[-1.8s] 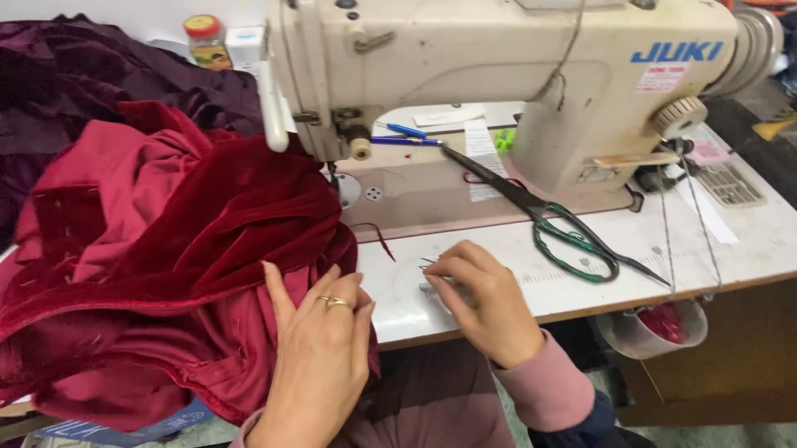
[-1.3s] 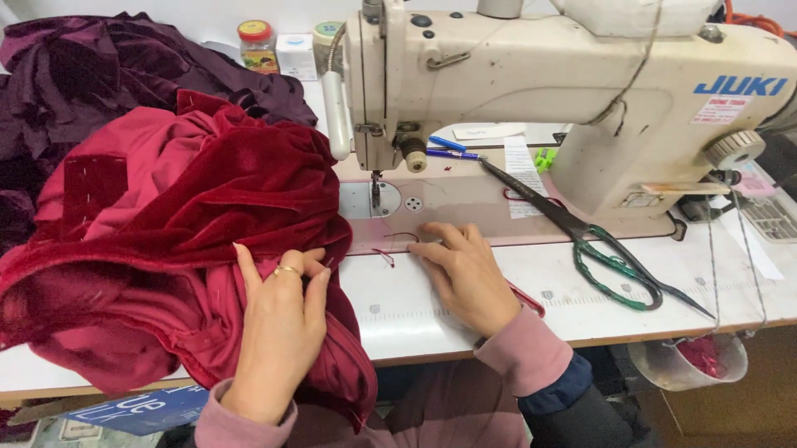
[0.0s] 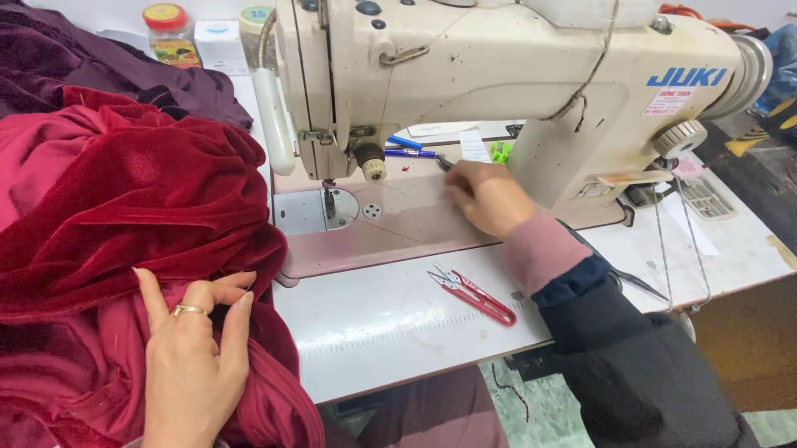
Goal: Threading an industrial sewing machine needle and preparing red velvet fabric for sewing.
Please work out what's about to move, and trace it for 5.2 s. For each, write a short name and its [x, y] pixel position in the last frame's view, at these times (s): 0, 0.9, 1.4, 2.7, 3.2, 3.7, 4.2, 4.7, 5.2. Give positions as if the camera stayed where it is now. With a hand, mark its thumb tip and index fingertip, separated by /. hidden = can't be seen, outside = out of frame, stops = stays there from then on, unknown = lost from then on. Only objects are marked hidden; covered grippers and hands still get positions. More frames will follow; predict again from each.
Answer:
large green-handled tailor's shears: [567, 228] [567, 228] [567, 228] [515, 214] [513, 207] [538, 222] stops
short red fabric scrap: [439, 209] [439, 209] [439, 209] [439, 209] [439, 209] [517, 245] [596, 283] [679, 321] hidden
looped red fabric strip: [482, 202] [482, 202] [461, 207] [456, 220] [456, 220] [529, 253] [602, 287] [676, 321] hidden
red velvet garment: [131, 255] [168, 248] stops
right hand: [452, 191]/[447, 185] [518, 187]/[510, 187] [479, 201]/[479, 198] [486, 215]/[489, 193] [493, 220]/[481, 185] [456, 228]/[425, 216] [565, 253]/[562, 240] [701, 316]/[692, 308] [710, 296]/[711, 309]

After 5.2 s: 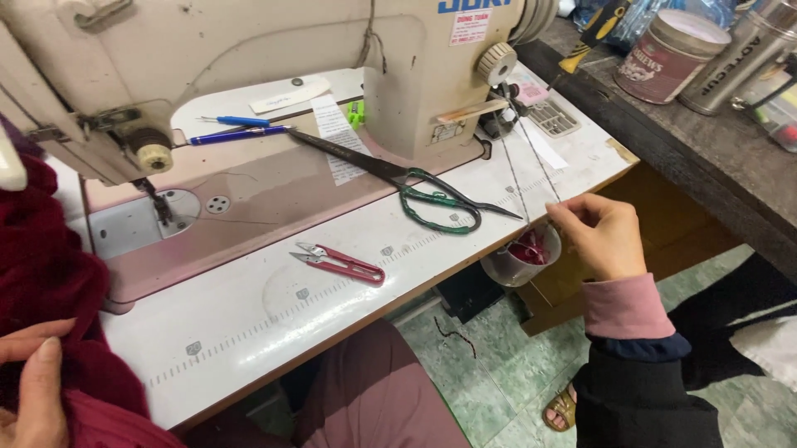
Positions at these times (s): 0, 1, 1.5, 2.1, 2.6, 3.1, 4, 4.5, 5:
hand sewing needle: hidden hidden [31, 336] [45, 340] [48, 339] [45, 338] hidden hidden hidden
thin red sewing thread: hidden hidden hidden hidden [195, 217] [204, 187] [216, 187] [216, 191] hidden
left hand: [47, 342]/[55, 351] [15, 361]/[24, 364] [21, 357]/[24, 366] [39, 355]/[44, 362] [46, 357]/[49, 361] [47, 353]/[53, 357] [54, 347]/[55, 351] [60, 344]/[65, 355] [16, 351]/[35, 354]
right hand: [549, 207]/[553, 218] [283, 210]/[283, 212] [184, 197]/[174, 192] [182, 211]/[186, 211] [215, 209]/[212, 207] [228, 180]/[227, 178] [237, 181]/[243, 188] [233, 172]/[242, 182] [205, 135]/[208, 143]

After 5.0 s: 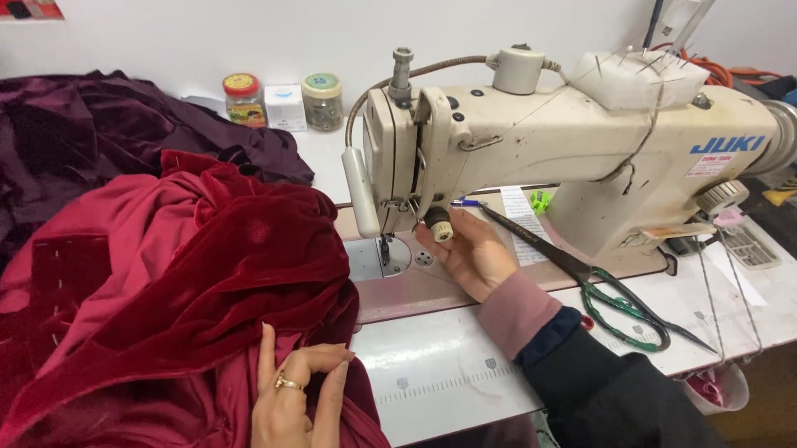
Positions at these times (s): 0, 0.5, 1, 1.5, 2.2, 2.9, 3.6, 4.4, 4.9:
hand sewing needle: hidden hidden hidden hidden [598, 409] [559, 395] [552, 397] [561, 405] [561, 406]
thin red sewing thread: hidden hidden hidden [587, 361] [617, 367] [579, 348] [559, 344] [569, 343] [566, 344]
left hand: [338, 362]/[344, 367] [405, 373]/[395, 390] [443, 392]/[440, 398] [529, 422]/[531, 398] [613, 429]/[607, 435] [573, 419]/[554, 368] [560, 418]/[556, 415] [566, 426]/[564, 421] [565, 427]/[561, 422]
right hand: [449, 213]/[450, 220] [477, 234]/[493, 242] unknown

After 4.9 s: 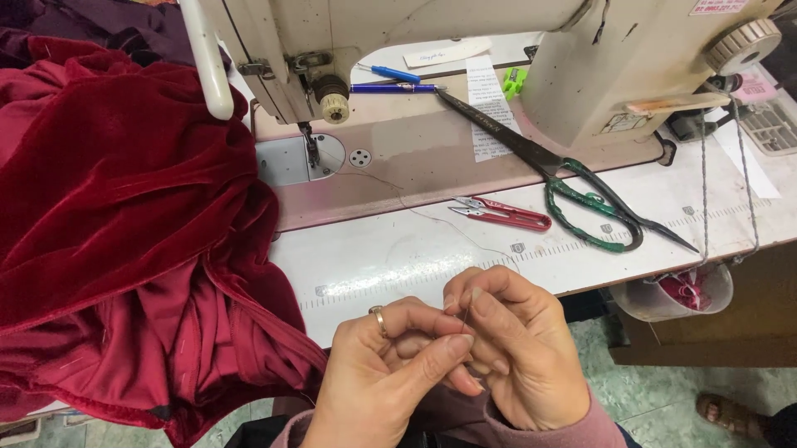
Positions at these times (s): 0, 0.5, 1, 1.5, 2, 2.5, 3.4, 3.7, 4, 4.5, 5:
hand sewing needle: [464, 320] [466, 320] [468, 320] [468, 321] [467, 321] [464, 317] [442, 312] [440, 309] [434, 312] [444, 315] hidden
thin red sewing thread: [481, 249] [480, 249] [480, 249] [480, 250] [480, 250] [479, 250] [458, 242] [454, 243] [451, 239] [455, 240] [461, 214]
left hand: [464, 343]/[462, 337] [465, 343]/[463, 337] [466, 341]/[463, 339] [466, 345]/[466, 339] [466, 345]/[466, 340] [463, 341]/[463, 336] [445, 321]/[439, 297] [434, 317]/[431, 315] [439, 329]/[419, 288] [430, 305]/[426, 316] [492, 262]/[489, 281]
right hand: [479, 296]/[469, 309] [476, 297]/[469, 311] [480, 300]/[469, 312] [479, 297]/[468, 313] [478, 301]/[468, 312] [477, 315]/[451, 298] [449, 316]/[454, 322] [441, 319]/[450, 326] [441, 318]/[451, 325] [452, 327]/[455, 328] [501, 288]/[513, 276]

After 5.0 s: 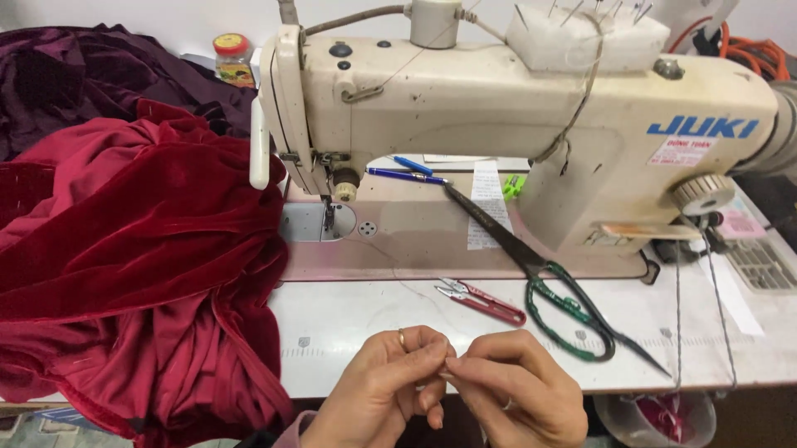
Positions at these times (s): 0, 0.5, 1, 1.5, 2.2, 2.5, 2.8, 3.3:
thin red sewing thread: [426, 299] [437, 303] [352, 314] [333, 301] [456, 343] [539, 367] [562, 381] [632, 404]
left hand: [448, 346]/[445, 364] [363, 325]/[366, 336] [191, 336]/[202, 347] [195, 321]/[203, 329] [308, 332]/[298, 345] [365, 312]/[363, 325] [379, 294]/[381, 299] [408, 279]/[407, 288]
right hand: [445, 370]/[452, 360] [566, 287]/[567, 292] [528, 276]/[530, 284] [512, 262]/[515, 265] [703, 342]/[711, 353] outside outside outside

